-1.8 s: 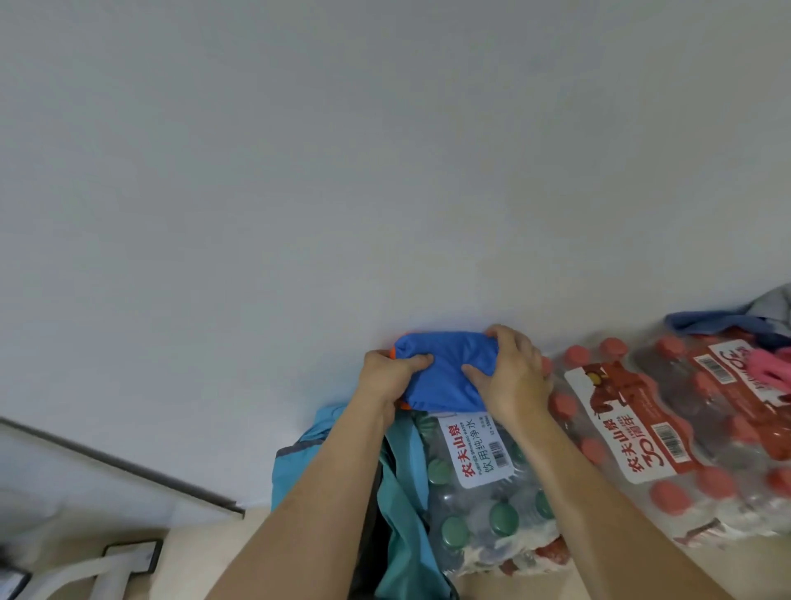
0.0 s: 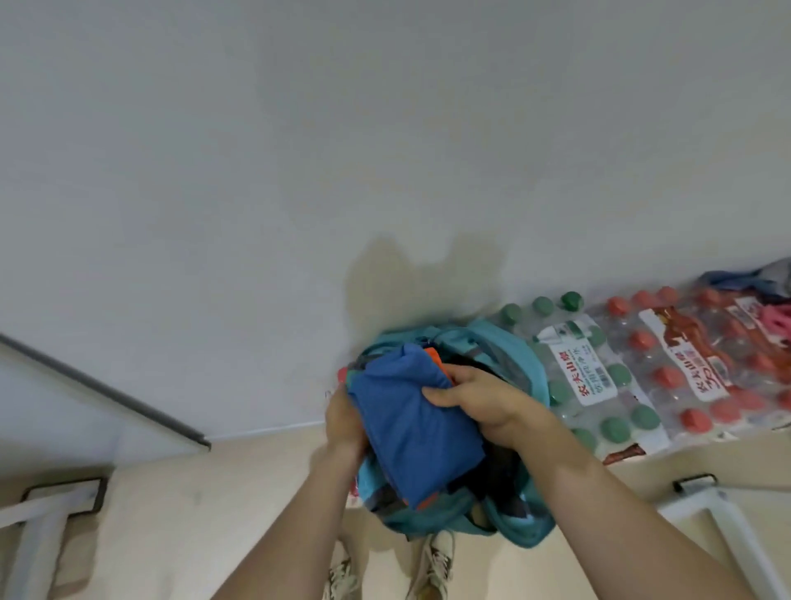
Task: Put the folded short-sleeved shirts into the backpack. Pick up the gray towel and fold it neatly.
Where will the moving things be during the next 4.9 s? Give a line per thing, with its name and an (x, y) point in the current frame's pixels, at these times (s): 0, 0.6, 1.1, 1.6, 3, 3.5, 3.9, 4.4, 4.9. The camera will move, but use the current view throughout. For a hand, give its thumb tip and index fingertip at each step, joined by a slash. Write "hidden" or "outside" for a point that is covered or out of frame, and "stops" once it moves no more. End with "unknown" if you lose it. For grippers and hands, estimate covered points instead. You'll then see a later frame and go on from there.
folded blue and orange shirts: (415, 424) (415, 386) (437, 415) (462, 410) hidden hidden hidden hidden hidden
turquoise backpack: (457, 445) (428, 431) (442, 429) (442, 427) hidden hidden hidden hidden (389, 448)
gray towel: (777, 275) (777, 275) (777, 275) (777, 275) (777, 275) outside outside outside outside
left hand: (361, 383)/(371, 390) (374, 401)/(332, 356) (407, 439)/(421, 426) (456, 431)/(456, 370) outside outside outside outside outside
right hand: (422, 397)/(412, 387) (431, 401)/(421, 364) (471, 348)/(467, 322) (529, 432)/(522, 442) outside outside outside outside outside

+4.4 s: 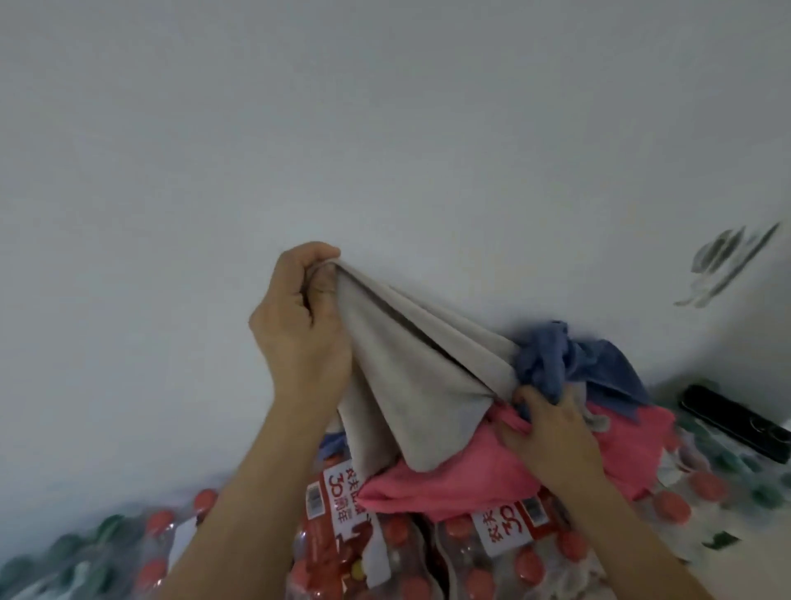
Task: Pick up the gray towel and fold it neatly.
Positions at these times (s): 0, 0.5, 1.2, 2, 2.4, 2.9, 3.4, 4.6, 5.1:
gray towel: (414, 371) (369, 393) (144, 537) outside outside outside outside outside outside
left hand: (320, 265)/(336, 250) (350, 267)/(354, 275) outside outside outside outside outside outside outside
right hand: (495, 422)/(520, 416) (485, 401)/(482, 364) (199, 407)/(217, 429) (343, 505)/(346, 522) (272, 467)/(279, 471) (53, 578)/(73, 547) outside outside/(36, 585) outside/(347, 528)

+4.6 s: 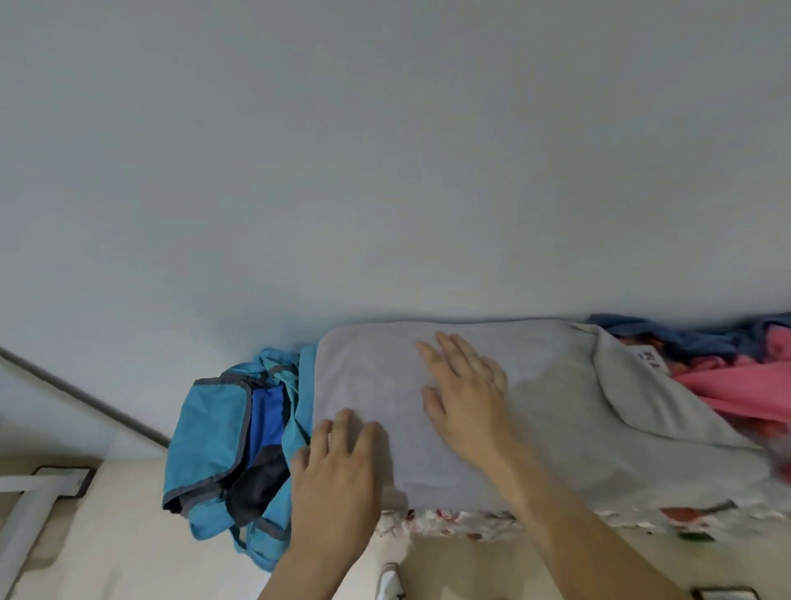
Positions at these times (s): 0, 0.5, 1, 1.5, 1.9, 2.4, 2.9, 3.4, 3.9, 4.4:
gray towel: (519, 414) (485, 424) (538, 405) (551, 395) (595, 386) (570, 394) (536, 409) (560, 416) (469, 449) (420, 435)
left hand: (367, 492)/(369, 448) (617, 428)/(621, 427) (669, 340)/(680, 344) (684, 333)/(683, 317) outside (755, 447)/(750, 452) (750, 433)/(759, 423) (634, 476)/(667, 415) (400, 537)/(406, 448) (318, 519)/(318, 452)
right hand: (430, 390)/(423, 351) (700, 458)/(727, 396) (725, 421)/(709, 417) (762, 423)/(757, 422) (787, 450)/(765, 444) (756, 331)/(780, 354) (700, 328)/(695, 336) (634, 280)/(615, 273) (399, 302)/(395, 299) (339, 336)/(337, 335)

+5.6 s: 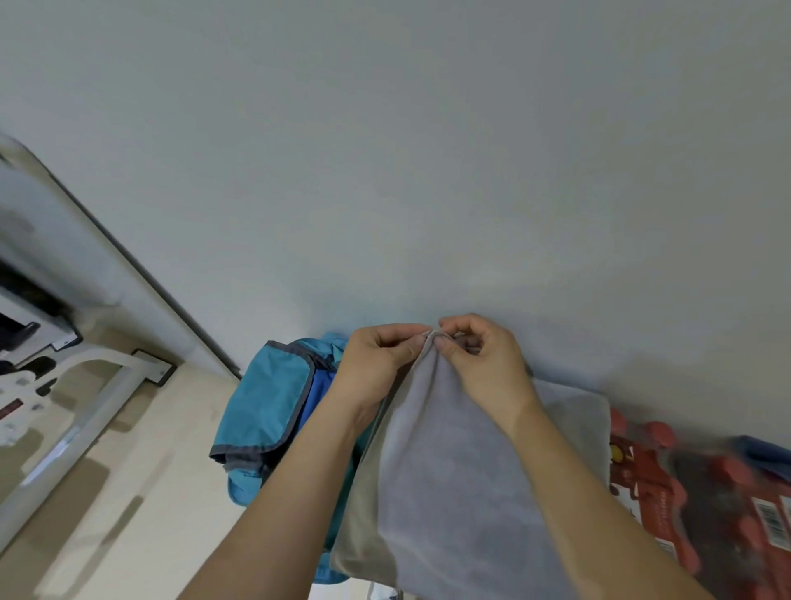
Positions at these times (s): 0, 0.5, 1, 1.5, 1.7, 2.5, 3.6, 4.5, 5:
gray towel: (470, 476) (472, 485) (488, 497) (588, 591) outside outside (552, 509) (597, 557) (637, 588)
left hand: (425, 338)/(434, 334) (431, 337)/(437, 337) (396, 336)/(409, 334) (421, 360)/(448, 376) (500, 462)/(570, 532) (495, 452)/(562, 487) (449, 350)/(484, 353) (649, 425)/(648, 418) (685, 456)/(676, 428)
right hand: (437, 336)/(438, 331) (444, 358)/(451, 343) (622, 428)/(628, 416) outside outside outside (685, 417)/(685, 414) (649, 422)/(650, 425) (668, 452)/(692, 454)

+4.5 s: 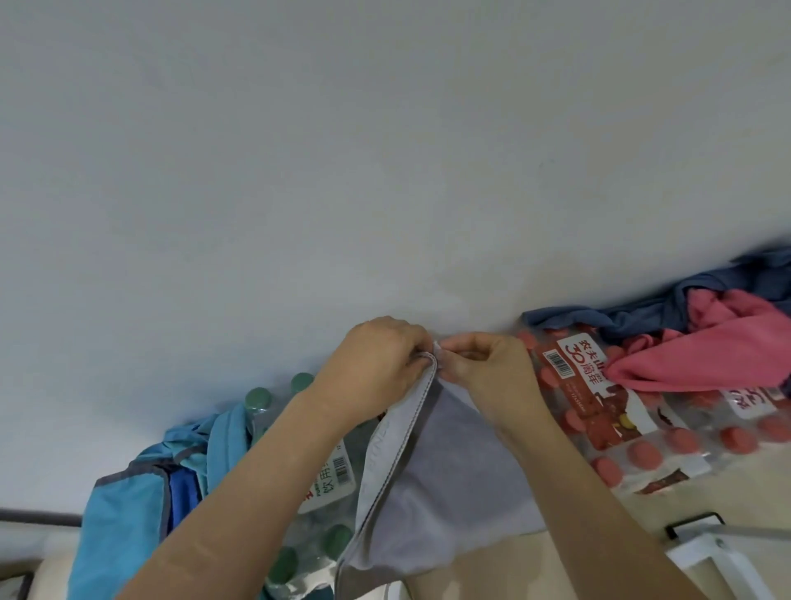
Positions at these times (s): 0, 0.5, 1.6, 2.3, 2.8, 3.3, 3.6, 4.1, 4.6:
gray towel: (439, 476) (460, 482) outside (456, 442) (407, 428) (412, 431) (415, 428) (413, 431) (390, 436)
left hand: (431, 352)/(430, 346) (448, 363)/(439, 345) outside (339, 414)/(329, 417) (298, 436)/(289, 409) (466, 355)/(469, 361) (472, 348)/(469, 349) (460, 367)/(452, 364) (490, 437)/(478, 396)
right hand: (429, 349)/(431, 351) (442, 366)/(453, 358) outside (551, 399)/(544, 381) (483, 379)/(483, 364) (486, 406)/(490, 383) (505, 400)/(538, 429) (523, 408)/(536, 394) (502, 408)/(503, 389)

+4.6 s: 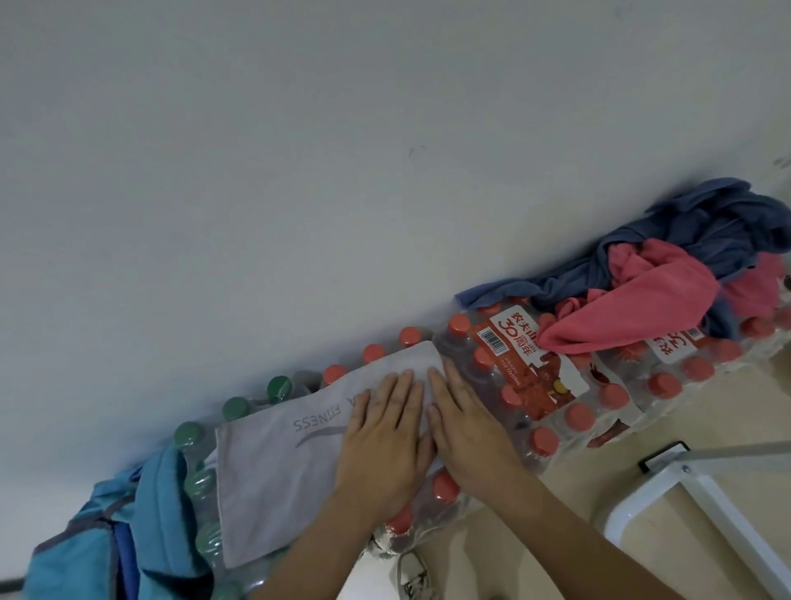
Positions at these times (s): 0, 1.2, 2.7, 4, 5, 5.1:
gray towel: (328, 448) (329, 453) (372, 444) (384, 458) (381, 348) (387, 395)
left hand: (427, 429)/(415, 388) (197, 489)/(187, 453) (389, 394)/(387, 376) (405, 395)/(411, 363) (356, 414)/(357, 395) (366, 473)/(380, 441)
right hand: (435, 399)/(439, 377) (328, 455)/(313, 420) (407, 413)/(411, 410) (412, 409)/(425, 376) (435, 398)/(412, 384) (454, 454)/(429, 434)

